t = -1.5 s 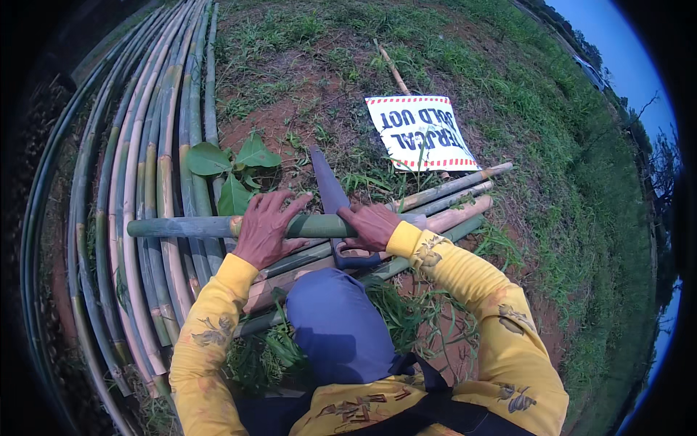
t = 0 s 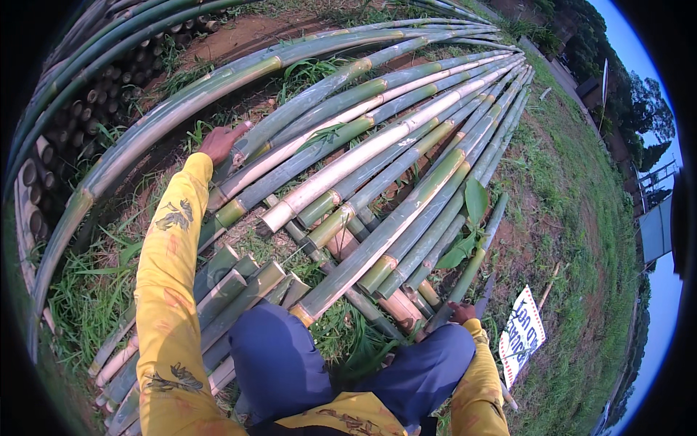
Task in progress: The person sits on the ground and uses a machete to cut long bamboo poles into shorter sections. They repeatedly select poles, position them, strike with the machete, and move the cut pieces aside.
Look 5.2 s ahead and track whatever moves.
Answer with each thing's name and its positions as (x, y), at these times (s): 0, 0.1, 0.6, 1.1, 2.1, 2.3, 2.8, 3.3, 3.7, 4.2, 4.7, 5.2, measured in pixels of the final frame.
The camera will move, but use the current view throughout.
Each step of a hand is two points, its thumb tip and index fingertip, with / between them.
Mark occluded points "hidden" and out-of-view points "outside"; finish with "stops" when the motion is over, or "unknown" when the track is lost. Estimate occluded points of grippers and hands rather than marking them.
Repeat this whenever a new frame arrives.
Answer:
long grey-green bamboo pole: (354, 71) (354, 71) (376, 68) (417, 79) (366, 117) (361, 118) (396, 140) (404, 135) (407, 137) (394, 140) (380, 136) (374, 140)
left hand: (250, 125)/(235, 140) (256, 120)/(239, 138) (272, 148)/(267, 136) (306, 186)/(298, 149) (187, 309)/(168, 285) (184, 311)/(169, 292) (226, 357)/(218, 339) (215, 353)/(202, 328) (201, 348)/(184, 327) (214, 352)/(197, 331) (178, 326)/(162, 302) (199, 299)/(184, 269)
right hand: (449, 302)/(453, 305) (455, 305)/(459, 310) (481, 328)/(489, 328) (482, 270)/(492, 265) (470, 272)/(493, 270) (477, 285)/(499, 284) (442, 211)/(466, 195) (453, 229)/(475, 215) (412, 196)/(433, 178) (418, 216)/(436, 200) (423, 224)/(438, 208) (490, 248)/(500, 242)

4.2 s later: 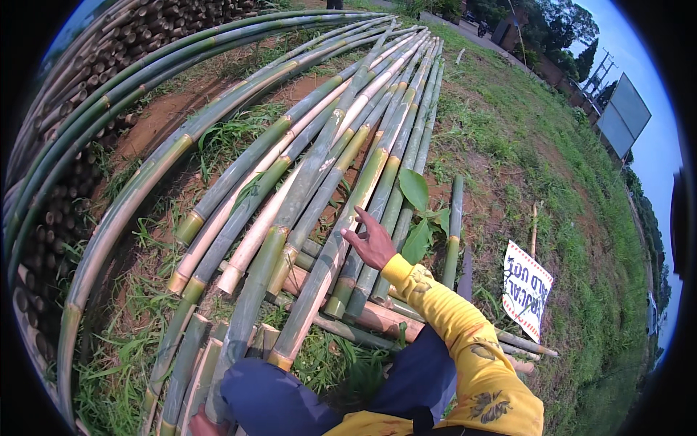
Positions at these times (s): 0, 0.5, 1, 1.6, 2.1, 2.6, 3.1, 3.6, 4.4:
long grey-green bamboo pole: (308, 169) (296, 170) (293, 176) (297, 159) stops
left hand: (226, 418)/(205, 403) (188, 405)/(166, 387) (191, 374)/(170, 352) (222, 310)/(191, 269) (192, 309)/(191, 296) (183, 311)/(175, 299) outside/(234, 423) (177, 435)/outside outside
right hand: (343, 231)/(359, 208) (352, 236)/(365, 214) (436, 227)/(446, 216) (447, 302)/(466, 295) (446, 296)/(464, 289) (447, 245)/(448, 250) (499, 377)/(503, 377) (533, 390)/(522, 388) (539, 353)/(529, 363)

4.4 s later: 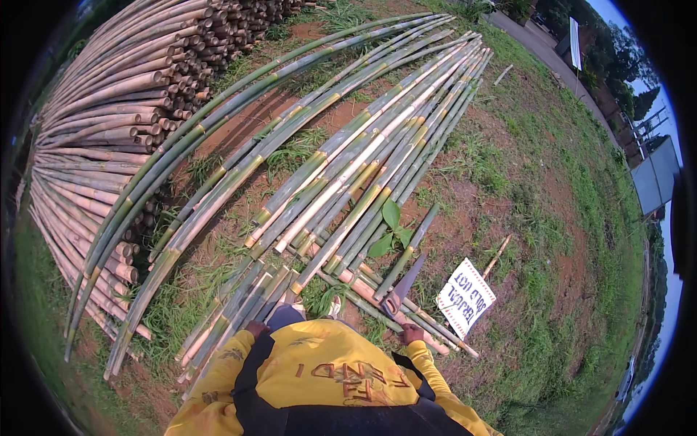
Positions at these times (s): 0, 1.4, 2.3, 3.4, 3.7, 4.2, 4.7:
long green bamboo pole: (223, 96) (223, 96) (207, 102) (269, 136) (286, 182) (302, 216) (293, 225)
left hand: (267, 333)/(267, 333) (204, 280)/(208, 278) (152, 185)/(148, 185) (213, 240)/(210, 231) (252, 264)/(245, 255) (276, 276)/(271, 267) (265, 283)/(259, 275)
right hand: (402, 323)/(400, 327) (383, 308)/(382, 308) (296, 294)/(300, 299) (362, 325)/(365, 326) (361, 331)/(363, 331) (397, 394)/(405, 391) (374, 393)/(382, 385)

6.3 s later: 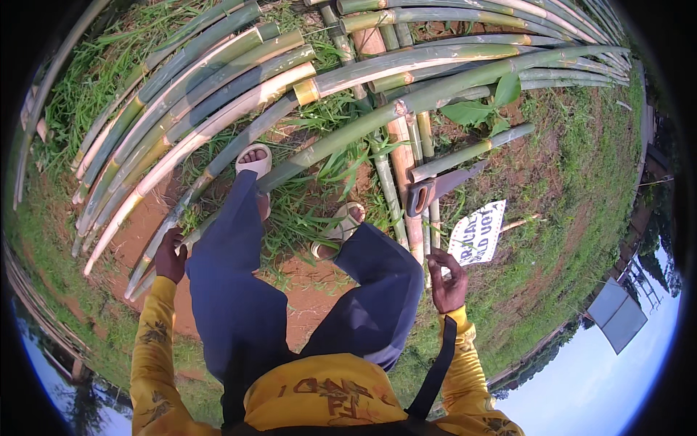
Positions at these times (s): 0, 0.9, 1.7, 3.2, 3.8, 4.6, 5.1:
hand saw with wooden handle: (445, 184) (445, 184) (445, 184) (431, 71) (285, 47) (292, 67) (286, 58)
short green bamboo section: (480, 148) (501, 159) (388, 17) (360, 21) stops
long green bamboo pole: (401, 107) (442, 36) outside outside outside stops
left hand: (180, 240)/(177, 230) (178, 162)/(167, 144) (169, 53)/(160, 28) (209, 38)/(202, 25) (213, 41)/(207, 29) (207, 42)/(207, 33) (206, 42)/(205, 33)
right hand: (431, 261)/(435, 250) (447, 181)/(452, 184) (411, 141)/(431, 126) (432, 170)/(436, 165) (313, 119)/(320, 115) (319, 136)/(318, 121) (313, 131)/(314, 119)

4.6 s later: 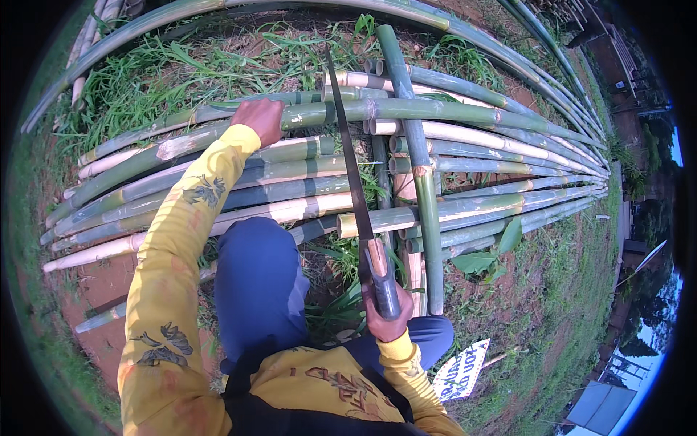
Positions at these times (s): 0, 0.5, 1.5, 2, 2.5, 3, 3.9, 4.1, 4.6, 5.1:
hand saw with wooden handle: (357, 196) (354, 185) (344, 153) (337, 129) (334, 118) (332, 118) (336, 122) (331, 177) stops
left hand: (271, 127)/(273, 116) (270, 126)/(272, 116) (265, 134)/(267, 110) (263, 132)/(266, 108) (263, 129)/(265, 107) (266, 126)/(269, 102) (264, 128)/(265, 108) (257, 132)/(258, 109) stops
right hand: (363, 275)/(367, 260) (359, 269)/(363, 257) (354, 244)/(356, 233) (347, 218)/(349, 211) (340, 205)/(345, 199) (339, 199)/(342, 196) (338, 202)/(342, 196) (340, 262)/(343, 243) (340, 265)/(343, 248) (339, 259)/(341, 240)

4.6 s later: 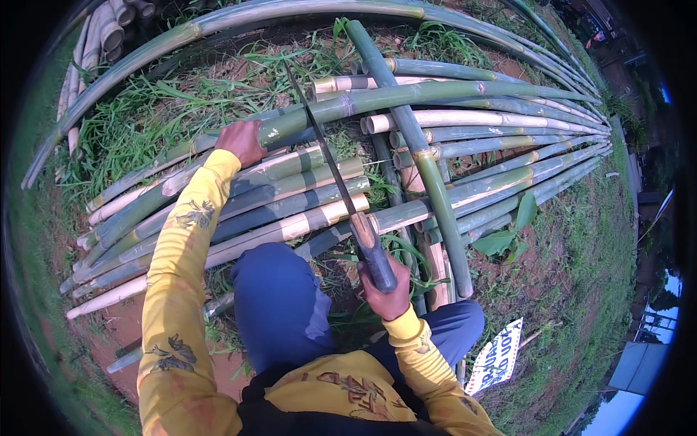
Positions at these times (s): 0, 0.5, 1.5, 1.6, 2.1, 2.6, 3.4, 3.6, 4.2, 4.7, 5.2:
hand saw with wooden handle: (339, 182) (338, 183) (385, 208) (423, 204) (523, 320) (481, 305) stops
short green bamboo section: (421, 154) (421, 154) (421, 154) (421, 154) (421, 154) (421, 154) (428, 192) (401, 242) (516, 155) (501, 249) (497, 248)
long green bamboo pole: (414, 94) (415, 93) (431, 93) stops
tapered green bamboo offcut: hidden hidden (175, 186) (171, 168) (208, 122) stops
left hand: (262, 149)/(258, 123) (264, 152)/(259, 128) (243, 158)/(240, 136) (253, 147)/(251, 128) (293, 83)/(290, 66) (369, 165)/(377, 151) (327, 133)/(319, 104) (321, 148)/(320, 116) (335, 278)/(339, 249) (333, 256)/(335, 239) (303, 269)/(293, 254)
right hand: (363, 269)/(363, 252) (361, 263)/(361, 244) (424, 325)/(429, 313) (440, 332)/(448, 316) (489, 348)/(498, 349) (459, 319)/(465, 316) (476, 308)/(485, 288) (471, 319)/(477, 299) (465, 265)/(477, 258) (436, 272)/(446, 282) (441, 285)/(458, 285)

